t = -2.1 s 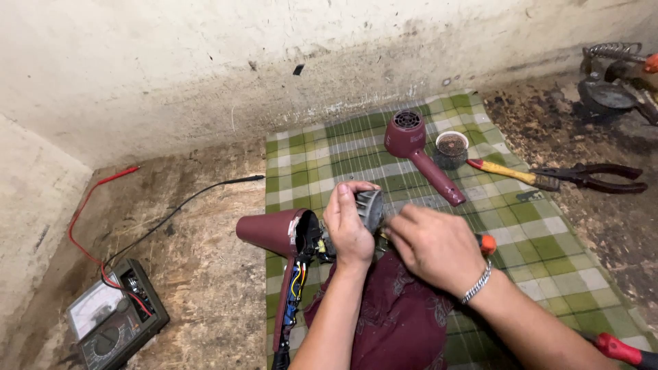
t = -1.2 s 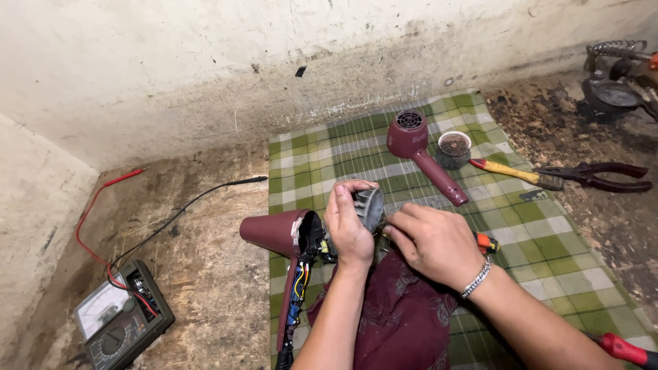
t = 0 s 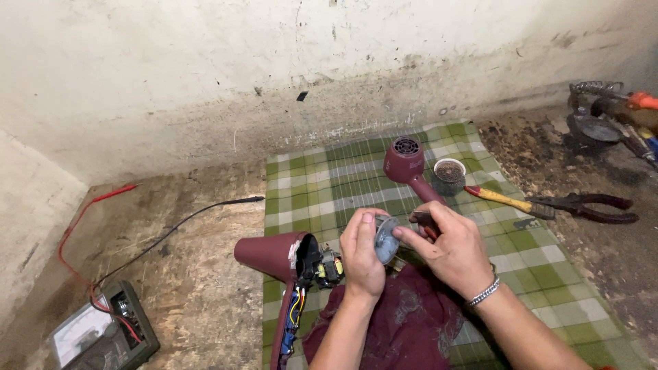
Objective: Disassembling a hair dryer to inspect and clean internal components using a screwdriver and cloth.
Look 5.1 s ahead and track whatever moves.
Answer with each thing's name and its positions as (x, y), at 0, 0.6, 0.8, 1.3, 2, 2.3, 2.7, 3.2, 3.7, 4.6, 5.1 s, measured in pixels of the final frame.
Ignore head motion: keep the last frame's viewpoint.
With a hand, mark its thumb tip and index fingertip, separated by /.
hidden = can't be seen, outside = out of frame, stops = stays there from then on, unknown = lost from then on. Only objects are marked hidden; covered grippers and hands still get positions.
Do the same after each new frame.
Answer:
grey fan impeller: (386, 239) (373, 230) (374, 230) (376, 229) (377, 231) (379, 231) (376, 229) (375, 228) (373, 221) (370, 230) (370, 232)
orange and black utility knife: (424, 219) (481, 256) (480, 258) (481, 269) (485, 273) (489, 272) (486, 273) (485, 272) (432, 224) (476, 259) (481, 269)
left hand: (368, 217)/(393, 219) (349, 215)/(375, 206) (345, 218)/(375, 209) (348, 216)/(379, 211) (345, 217)/(379, 213) (346, 217)/(380, 213) (338, 220)/(377, 212) (338, 219)/(378, 208) (346, 211)/(365, 193) (346, 211)/(365, 211) (343, 212)/(363, 209)
right hand: (400, 228)/(414, 220) (397, 236)/(397, 232) (395, 240)/(399, 239) (393, 250)/(400, 250) (394, 252)/(401, 253) (396, 246)/(405, 248) (393, 249)/(399, 253) (396, 245)/(400, 244) (418, 223)/(416, 215) (394, 235)/(392, 230) (394, 235)/(392, 230)

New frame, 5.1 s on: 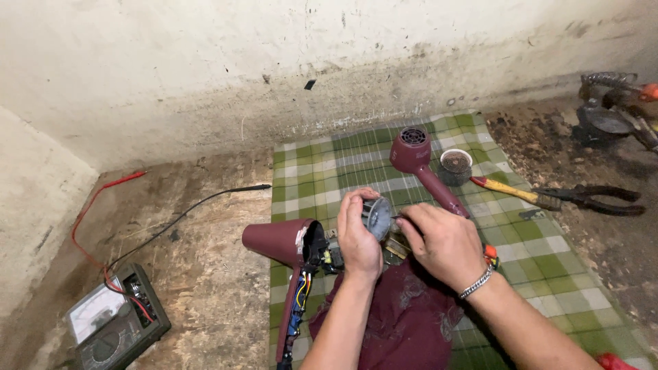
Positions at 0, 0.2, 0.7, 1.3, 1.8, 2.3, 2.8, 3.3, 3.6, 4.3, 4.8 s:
grey fan impeller: (377, 218) (378, 217) (367, 203) (373, 212) (391, 221) (396, 229) (392, 224) (398, 231) (397, 226) (384, 221) (374, 208)
orange and black utility knife: (489, 251) (494, 237) (505, 205) (523, 231) stops
yellow brush with red tip: (515, 191) (515, 191) (492, 184) (514, 152) (434, 206) (439, 204) (435, 206) (431, 221) (437, 204) (434, 217) (459, 210)
left hand: (351, 198)/(371, 196) (343, 197)/(368, 195) (338, 195)/(356, 185) (339, 191)/(383, 197) (366, 197)/(388, 206) (386, 203)/(392, 210) (381, 207)/(392, 217) (388, 208)/(406, 217) (382, 208)/(396, 218) (365, 202)/(384, 204) (336, 194)/(363, 193)
right hand: (401, 221)/(399, 216) (395, 235)/(389, 232) (505, 169)/(507, 172) (517, 165)/(531, 163) (412, 214)/(428, 201) (417, 212)/(430, 196) (421, 213)/(433, 201) (396, 227)/(404, 219) (422, 213)/(426, 202) (403, 229)/(409, 215) (441, 207)/(441, 210)

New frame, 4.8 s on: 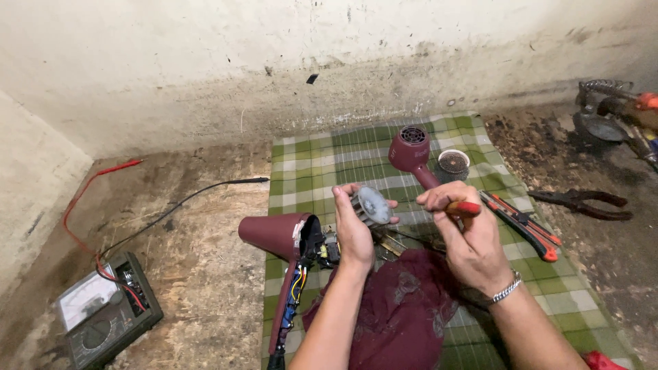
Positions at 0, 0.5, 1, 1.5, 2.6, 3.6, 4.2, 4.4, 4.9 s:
grey fan impeller: (372, 206) (406, 183) (395, 193) (399, 200) (508, 151) (543, 162) (567, 145) (578, 139) (519, 144)
yellow brush with red tip: (456, 208) (454, 185) (501, 196) (486, 210) hidden (516, 190) stops
maroon cloth: (397, 308) (397, 308) (397, 308) (397, 308) (397, 308) (397, 308) (397, 308) (397, 308) (382, 329)
left hand: (334, 190)/(361, 190) (420, 216)/(386, 172) (416, 213)/(381, 177) (419, 213)/(387, 186) (420, 220)/(389, 171) (415, 214)/(391, 172) (416, 215)/(393, 175) (425, 223)/(412, 188) outside/(422, 306)
right hand: (439, 205)/(438, 208) (434, 190)/(429, 189) (486, 177)/(462, 181) (443, 194)/(445, 194) (495, 161)/(521, 131) (551, 142)/(553, 142) (554, 154)/(582, 120) (557, 152)/(583, 119) (511, 150)/(531, 128)

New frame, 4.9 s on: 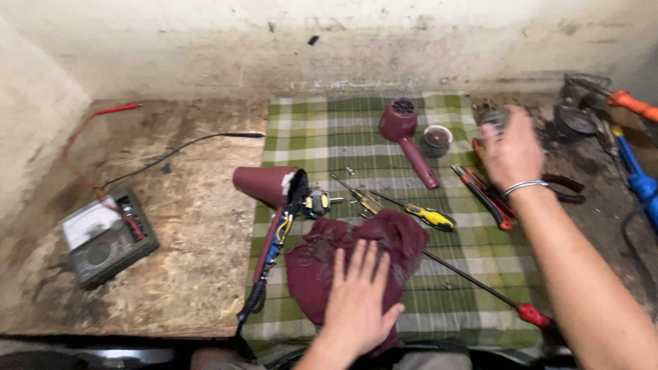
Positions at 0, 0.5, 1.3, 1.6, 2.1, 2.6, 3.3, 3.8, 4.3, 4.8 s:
grey fan impeller: (495, 122) (372, 155) stops
maroon cloth: (352, 267) (338, 297) outside (386, 294) (336, 249) (346, 292) (367, 262) stops
maroon hair dryer body with exposed wires: (277, 187) (277, 187) (277, 187) (277, 187) (277, 187) (277, 187) (277, 187) (277, 187) (277, 187) (251, 186)
left hand: (405, 307)/(388, 253) (348, 294)/(349, 298) (323, 349)/(322, 255) outside/(361, 314) (319, 247)/(327, 228) (331, 289)/(347, 276) (259, 314)/(228, 271) (258, 300)/(253, 275) (322, 302)/(320, 276) (303, 200)/(309, 183)
right hand: (487, 127)/(508, 108) (370, 204)/(374, 167) (370, 333)/(362, 318) (376, 309)/(403, 270) outside/(382, 338) (334, 269)/(334, 230) (376, 227)/(382, 233) (337, 207)/(340, 205) (307, 223)/(319, 182) (323, 221)/(317, 189)

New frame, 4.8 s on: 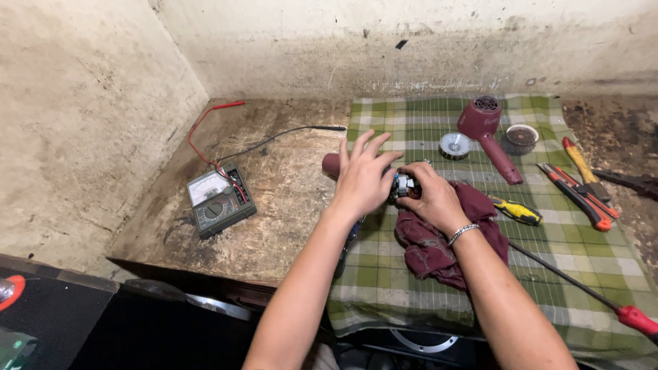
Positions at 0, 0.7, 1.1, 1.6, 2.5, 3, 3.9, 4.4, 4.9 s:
small electric motor: (404, 186) (402, 183) (402, 181) (401, 176) (395, 180) (391, 184) (392, 182) (396, 182) (391, 191)
maroon hair dryer body with exposed wires: (339, 165) (342, 168) (343, 166) (350, 167) (351, 174) stops
left hand: (393, 172)/(399, 157) (395, 169)/(392, 166) (389, 175)/(391, 171) (392, 186)/(391, 161) (397, 186)/(392, 187) (400, 188)/(387, 188) (400, 186)/(389, 189) (393, 181)/(393, 189) (388, 192)/(384, 200)
right hand: (403, 200)/(401, 170) (401, 200)/(401, 169) (400, 200)/(401, 168) (400, 194)/(402, 164) (399, 188)/(393, 165) (400, 186)/(394, 170) (398, 186)/(395, 175) (397, 194)/(396, 169) (396, 200)/(393, 178)

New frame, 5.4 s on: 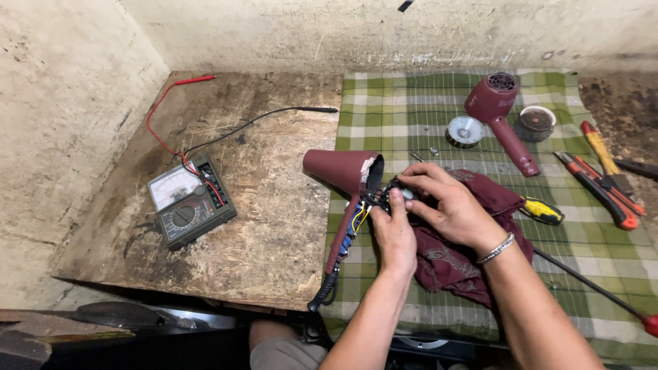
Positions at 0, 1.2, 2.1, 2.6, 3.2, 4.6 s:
left hand: (395, 190)/(388, 199) (399, 192)/(385, 190) (386, 192)/(394, 195) (405, 190)/(398, 189) (378, 190)/(379, 185) (404, 214)/(388, 196)
right hand: (406, 205)/(399, 183) (400, 179)/(405, 180) (445, 182)/(449, 170) (407, 188)/(409, 183) (448, 178)/(445, 172) (450, 112)/(470, 134)

